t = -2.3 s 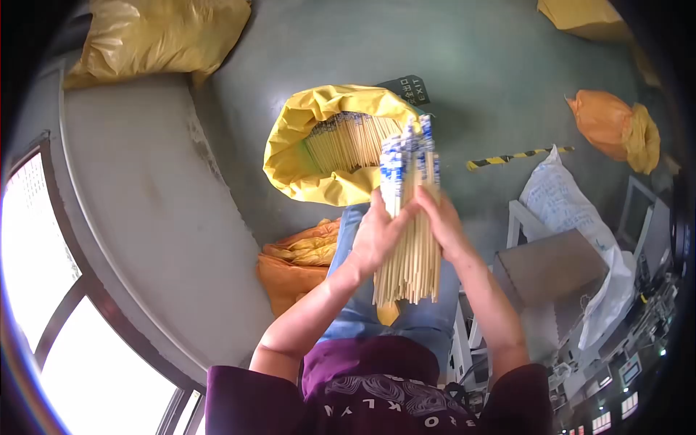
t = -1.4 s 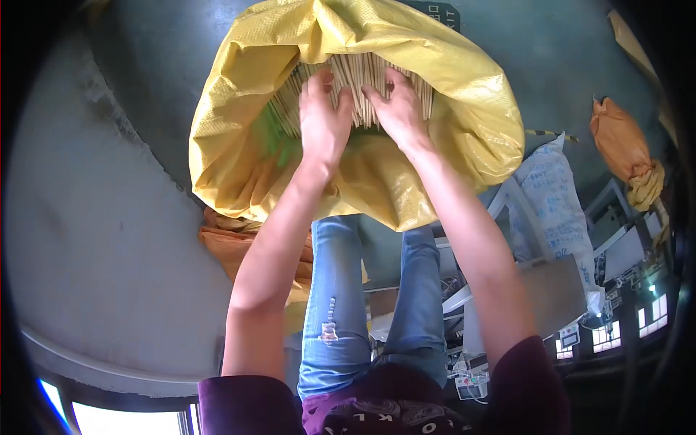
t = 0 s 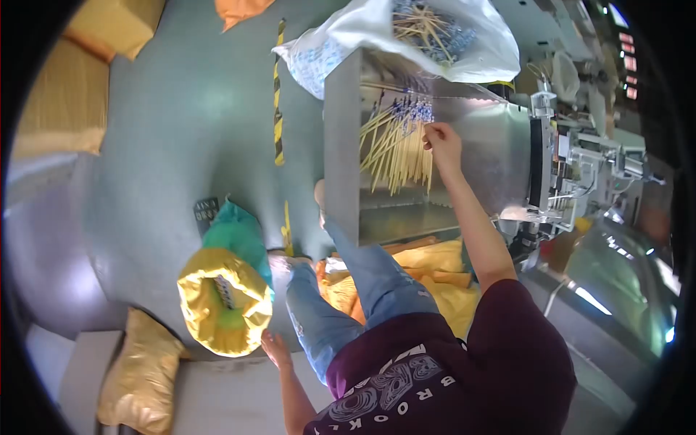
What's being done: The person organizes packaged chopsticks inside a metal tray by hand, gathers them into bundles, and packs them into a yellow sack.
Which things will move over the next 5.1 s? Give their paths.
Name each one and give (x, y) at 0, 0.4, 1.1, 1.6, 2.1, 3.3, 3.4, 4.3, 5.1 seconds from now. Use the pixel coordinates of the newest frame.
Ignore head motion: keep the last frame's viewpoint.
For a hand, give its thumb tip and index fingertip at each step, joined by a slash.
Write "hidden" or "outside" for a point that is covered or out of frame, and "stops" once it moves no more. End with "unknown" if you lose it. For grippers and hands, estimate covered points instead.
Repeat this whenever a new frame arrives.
left hand: (277, 335)/(264, 329) (242, 308)/(235, 302) (114, 128)/(116, 128) outside outside outside stops
right hand: (423, 128)/(420, 128) (361, 92)/(361, 86) (384, 176)/(386, 178) (478, 113)/(478, 121) unknown

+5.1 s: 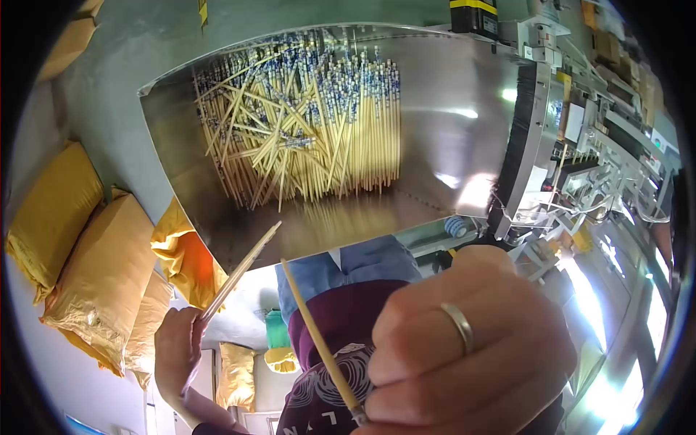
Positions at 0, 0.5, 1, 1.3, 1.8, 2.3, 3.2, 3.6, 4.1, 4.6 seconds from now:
small bunch of wrapped chopsticks: (234, 277) (242, 161) hidden hidden hidden hidden hidden hidden hidden hidden
small bunch of wrapped chopsticks: hidden hidden hidden hidden hidden hidden (246, 138) (266, 172) (266, 182) hidden
left hand: (201, 324)/(199, 321) (243, 221)/(241, 224) (270, 161)/(251, 142) (297, 161)/(262, 134) (315, 143)/(281, 122) (248, 133)/(230, 127) (245, 162)/(250, 157) (262, 167)/(274, 152) (260, 161)/(277, 146) (272, 184)/(285, 161)
right hand: (405, 409)/(387, 394) (384, 103)/(391, 95) (317, 158)/(317, 147) (361, 128)/(361, 125) (266, 53)/(265, 59) (309, 57)/(296, 61) (310, 117)/(331, 120) (255, 104)/(264, 105) (304, 122)/(315, 102) (355, 89)/(374, 87)

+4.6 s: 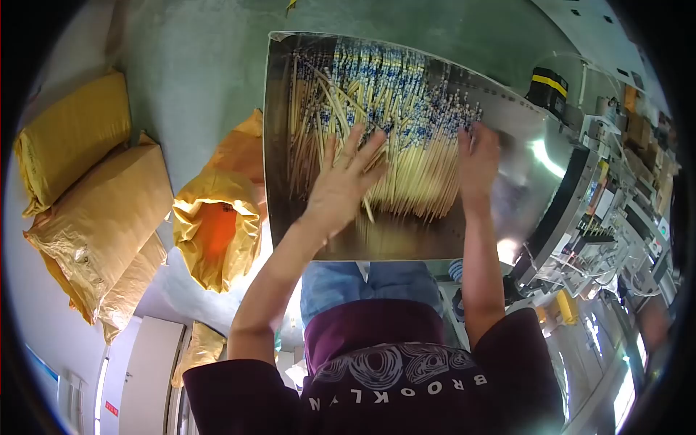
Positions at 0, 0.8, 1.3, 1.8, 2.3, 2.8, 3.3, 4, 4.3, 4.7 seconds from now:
left hand: (364, 183)/(386, 166) (350, 129)/(347, 105) (354, 125)/(355, 109) (326, 93)/(331, 84) (328, 72)/(322, 63) (323, 124)/(313, 111) (356, 137)/(328, 130) (402, 141)/(341, 123) (397, 141)/(350, 121) (409, 140)/(351, 122)
right hand: (456, 127)/(466, 130) (389, 133)/(402, 142) (406, 105)/(411, 104) (498, 356)/(495, 357) (373, 382)/(375, 383) (449, 269)/(444, 265) (372, 147)/(387, 151) (404, 137)/(407, 135) (336, 155)/(327, 152) (340, 184)/(341, 181)

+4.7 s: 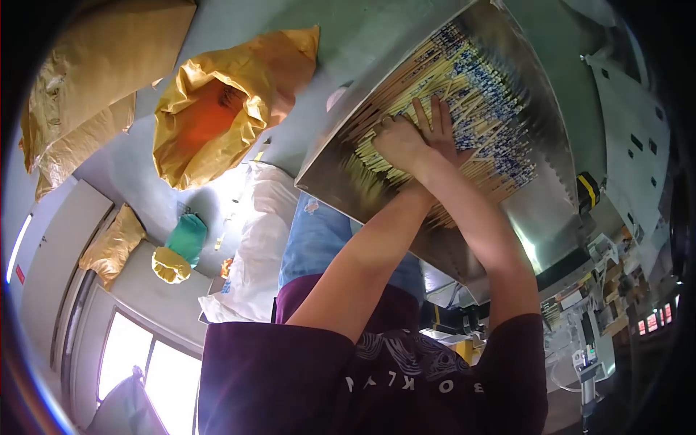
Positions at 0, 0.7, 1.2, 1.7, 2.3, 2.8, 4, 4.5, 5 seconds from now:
left hand: (473, 152)/(440, 101) (458, 130)/(436, 76) (453, 131)/(435, 86) (448, 137)/(438, 95) (436, 105)/(419, 54) (410, 99)/(392, 89) (432, 103)/(411, 73) (415, 108)/(393, 68) (433, 133)/(424, 85)
right hand: (385, 146)/(386, 143) (496, 103)/(498, 92) (465, 71)/(462, 62) (444, 45)/(446, 55) (524, 203)/(531, 188) (475, 196)/(502, 199) (467, 160)/(499, 181) (427, 124)/(483, 144) (469, 162)/(506, 183)

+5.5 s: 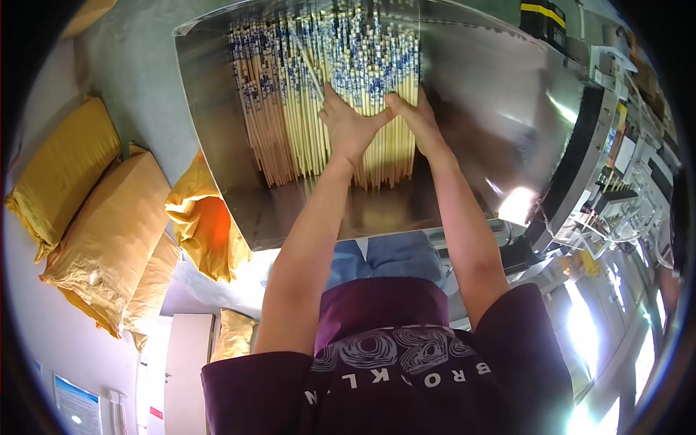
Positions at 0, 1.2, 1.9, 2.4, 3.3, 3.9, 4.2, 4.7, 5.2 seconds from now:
bundle of wrapped chopsticks: (376, 109) (368, 123) (370, 90) (410, 145) (217, 247) (219, 225) (220, 216) (222, 203) (222, 203)
orange sack with yellow rolled rim: (204, 223) (204, 223) (204, 223) (204, 223) (204, 223) (204, 223) (204, 223) (206, 237) (209, 243)
left hand: (392, 111)/(322, 86) (350, 118)/(350, 114) (373, 75)/(367, 66) (420, 193)/(364, 114) (195, 254)/(201, 242) (210, 203)/(216, 200) (211, 198)/(213, 195) (184, 244)/(178, 246) (178, 255)/(174, 252)
right hand: (393, 93)/(402, 79) (415, 99)/(392, 100) (403, 61)/(384, 63) (429, 177)/(414, 118) (191, 247)/(203, 236) (200, 184)/(211, 179) (203, 176)/(214, 172) (183, 205)/(185, 201) (167, 213)/(170, 208)

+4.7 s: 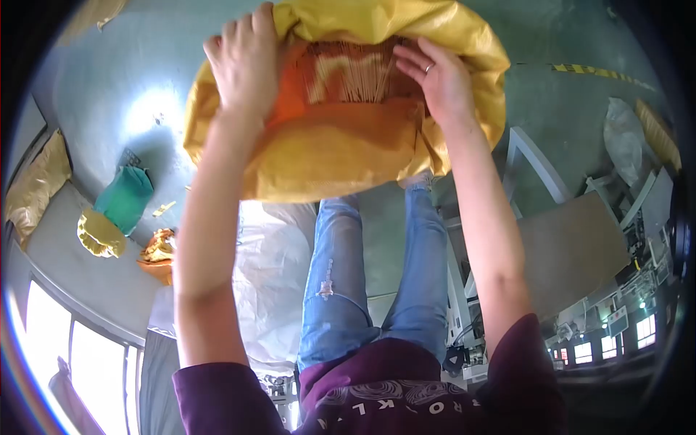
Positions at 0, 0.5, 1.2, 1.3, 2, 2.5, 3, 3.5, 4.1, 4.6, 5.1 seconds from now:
orange sack with yellow rolled rim: (346, 103) (332, 114) (278, 113) (281, 114) (324, 90) (317, 88) (366, 94) (512, 213) stops
left hand: (280, 27)/(272, 7) (237, 16)/outside (231, 38)/(235, 24) (236, 45)/(232, 19) (359, 171)/(356, 151) (370, 201)/(370, 199) (390, 214)/(391, 188) (555, 331)/(563, 325) (535, 239)/(569, 229) (531, 253)/(560, 234) (537, 251)/(569, 223)
right hand: (427, 41)/(417, 33) (451, 15)/(430, 8) (335, 32)/(332, 13) (332, 55)/(331, 36) (391, 6)/outside outside (472, 240)/(488, 189) (537, 313)/(536, 309) (518, 267)/(517, 265) (539, 253)/(539, 257) (543, 252)/(535, 258)

